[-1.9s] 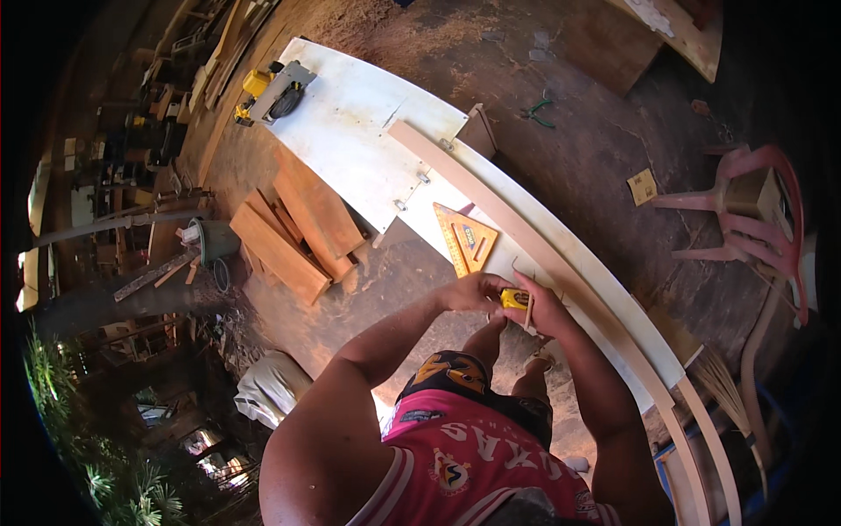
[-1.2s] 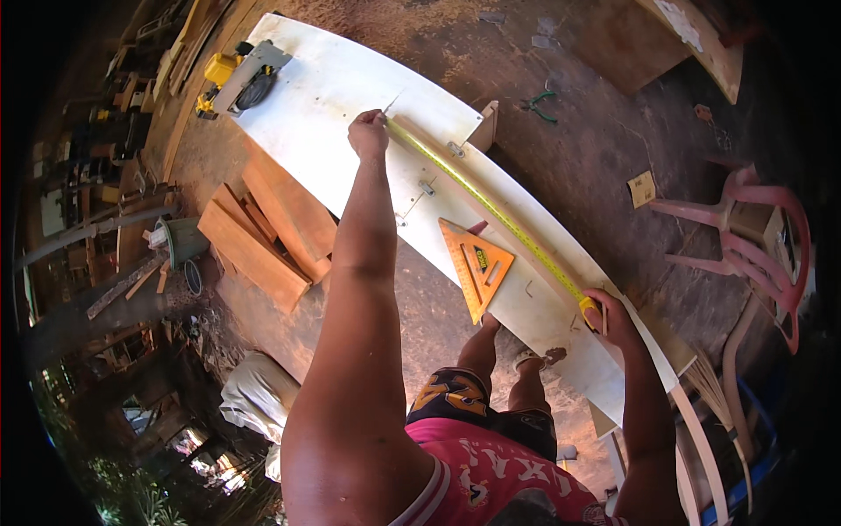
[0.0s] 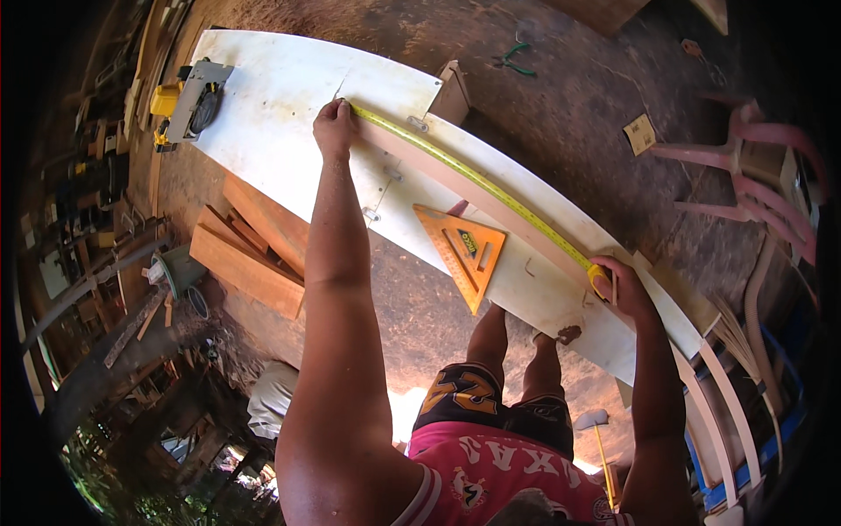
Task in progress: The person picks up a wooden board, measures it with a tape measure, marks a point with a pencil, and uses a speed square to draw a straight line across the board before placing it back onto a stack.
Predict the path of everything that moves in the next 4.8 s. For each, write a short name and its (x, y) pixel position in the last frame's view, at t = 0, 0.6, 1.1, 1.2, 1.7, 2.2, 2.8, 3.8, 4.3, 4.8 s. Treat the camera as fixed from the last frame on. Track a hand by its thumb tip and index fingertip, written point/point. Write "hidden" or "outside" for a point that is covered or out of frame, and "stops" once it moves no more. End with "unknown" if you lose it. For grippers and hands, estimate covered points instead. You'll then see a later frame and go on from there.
yellow tape measure: (599, 276) (603, 279) (656, 337) (664, 350) (691, 380) (690, 376) (693, 375) stops
wooden pencil: (614, 288) (618, 291) (662, 354) (667, 367) (686, 384) stops
left hand: (344, 102)/(341, 102) (344, 103)/(338, 102) (471, 204)/(474, 176) (544, 265)/(559, 244) (659, 351)/(673, 346) (662, 352)/(675, 349) (668, 351)/(674, 348) (672, 352)/(675, 349) (672, 352)/(675, 351) (685, 359)/(686, 357)
right hand: (595, 280)/(593, 261) (599, 284)/(599, 265) (651, 346)/(652, 329) (658, 359)/(660, 344) (682, 381)/(685, 368) (686, 380)/(689, 366) (685, 376)/(689, 364) (691, 373)/(697, 359) stops

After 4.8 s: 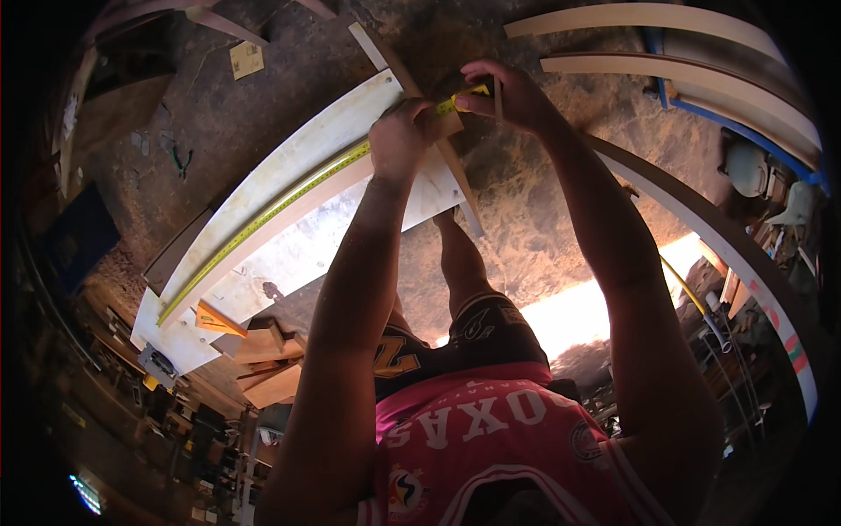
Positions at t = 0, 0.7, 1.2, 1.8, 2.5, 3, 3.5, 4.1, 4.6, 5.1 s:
yellow tape measure: (476, 91) (476, 98) (476, 100) (477, 100) (477, 100) (477, 100) (477, 100) (478, 100) (476, 98) (449, 174)
wooden pencil: (498, 101) (562, 115) (489, 173) (488, 172) (488, 173) (487, 173) (488, 173) (490, 173) (508, 110) (480, 145)
left hand: (429, 108)/(431, 104) (431, 110)/(435, 104) (427, 111)/(433, 103) (428, 112)/(433, 104) (427, 113)/(434, 102) (430, 111)/(435, 102) (431, 109)/(436, 102) (432, 111)/(435, 102) (432, 109)/(435, 102) (287, 242)/(282, 229)
right hand: (460, 106)/(462, 72) (553, 91)/(535, 69) (459, 135)/(464, 124) (457, 134)/(464, 127) (456, 136)/(460, 125) (456, 135)/(459, 125) (456, 136)/(459, 126) (457, 136)/(460, 126) (471, 101)/(474, 72) (441, 184)/(443, 166)

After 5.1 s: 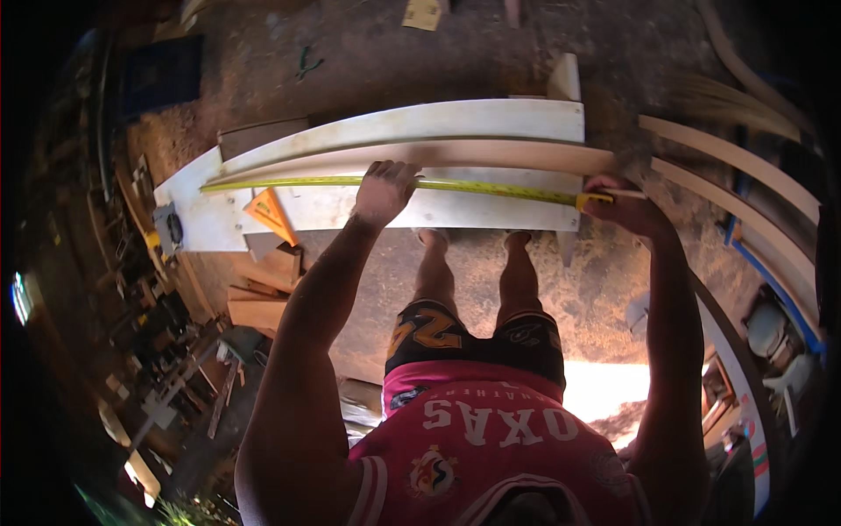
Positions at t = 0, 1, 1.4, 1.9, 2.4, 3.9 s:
yellow tape measure: (594, 201) (252, 252) (232, 241) (225, 233) stops
wooden pencil: (620, 193) (268, 256) (276, 231) (326, 244) (552, 162) (591, 198)
orange speed square: (269, 216) (269, 216) (262, 220) (308, 226) (572, 133) (556, 128)
left hand: (413, 181)/(418, 168) (239, 264)/(249, 252) (237, 233)/(237, 238) (259, 249)/(247, 224) (524, 201)/(550, 156) (524, 169)/(551, 148)
right hand: (583, 206)/(583, 194) (253, 264)/(262, 240) (279, 231)/(272, 228) (327, 258)/(323, 255) (549, 182)/(547, 171) (585, 177)/(576, 178)

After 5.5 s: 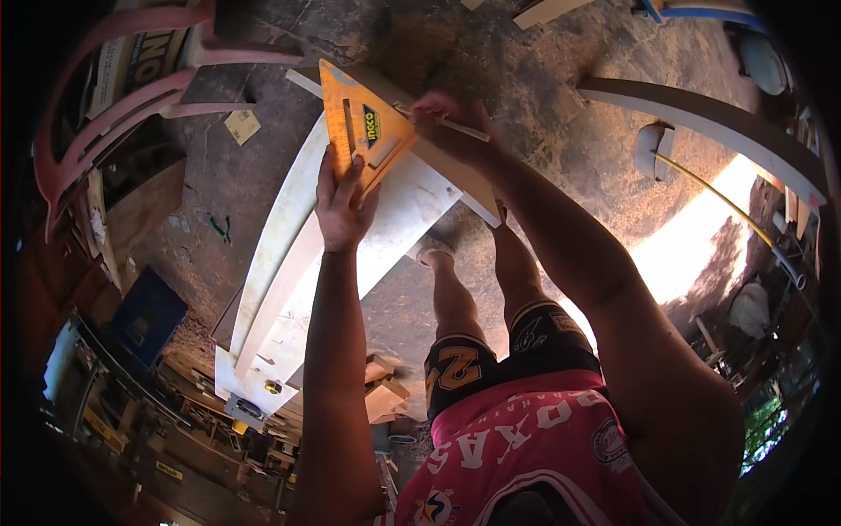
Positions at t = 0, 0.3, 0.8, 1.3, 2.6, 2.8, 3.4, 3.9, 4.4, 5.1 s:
long pale wooden board: (282, 279) (282, 279) (282, 279) (282, 279) (282, 279) (283, 278) (330, 292) (455, 329) (610, 290) hidden
wooden pencil: (453, 126) (491, 151) (455, 134) (555, 200) (295, 324) (304, 325) hidden hidden hidden hidden
orange speed square: (361, 129) (361, 130) (360, 130) (371, 125) (275, 368) stops
left hand: (372, 184)/(362, 158) (374, 188)/(362, 157) (374, 188)/(362, 157) (379, 183)/(365, 155) (300, 351)/(293, 357) (299, 345)/(284, 353) (298, 324)/(288, 322) (375, 431)/(337, 430) (495, 446)/(469, 422) unknown
right hand: (420, 120)/(417, 112) (451, 143)/(449, 134) (418, 122)/(415, 113) (516, 192)/(514, 187) (303, 317)/(288, 311) (301, 291)/(267, 287) (357, 318)/(334, 288) (510, 369)/(481, 345) (570, 514)/outside (800, 312)/(803, 304)

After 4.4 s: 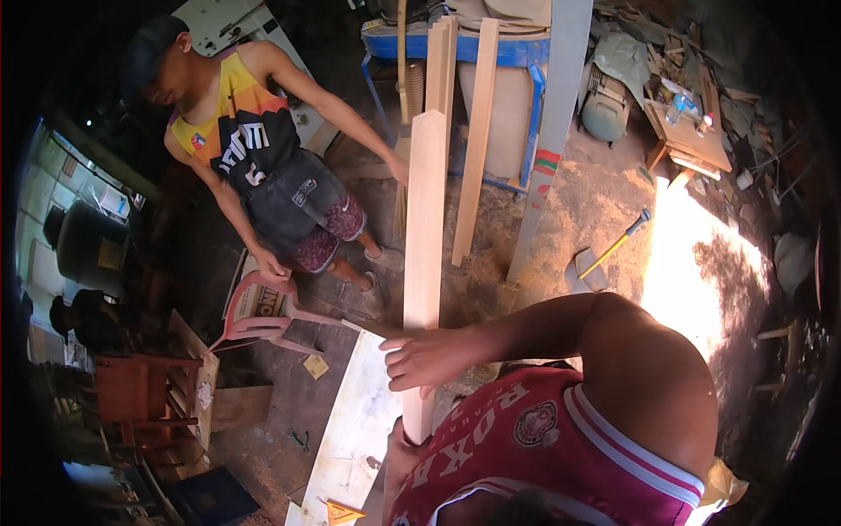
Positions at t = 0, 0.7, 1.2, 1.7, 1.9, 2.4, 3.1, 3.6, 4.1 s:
long pale wooden board: (420, 329) (433, 241) (398, 108) (367, 90) (400, 117) (411, 131) (425, 120) (448, 109) (480, 104)
left hand: (439, 435)/(417, 419) (466, 252)/(452, 240) (433, 86)/(415, 84) (390, 93)/(375, 84) (405, 133)/(396, 124) (418, 165)/(414, 161) (432, 142)/(423, 131) (452, 135)/(451, 125) (481, 129)/(478, 122)
right hand: (425, 392)/(408, 381) (572, 244)/(571, 238) (587, 247)/(588, 243) (506, 239)/(506, 241) (468, 187)/(471, 184) (395, 63)/(403, 57) (421, 63)/(427, 65) (455, 46)/(461, 48) (486, 43)/(488, 45)

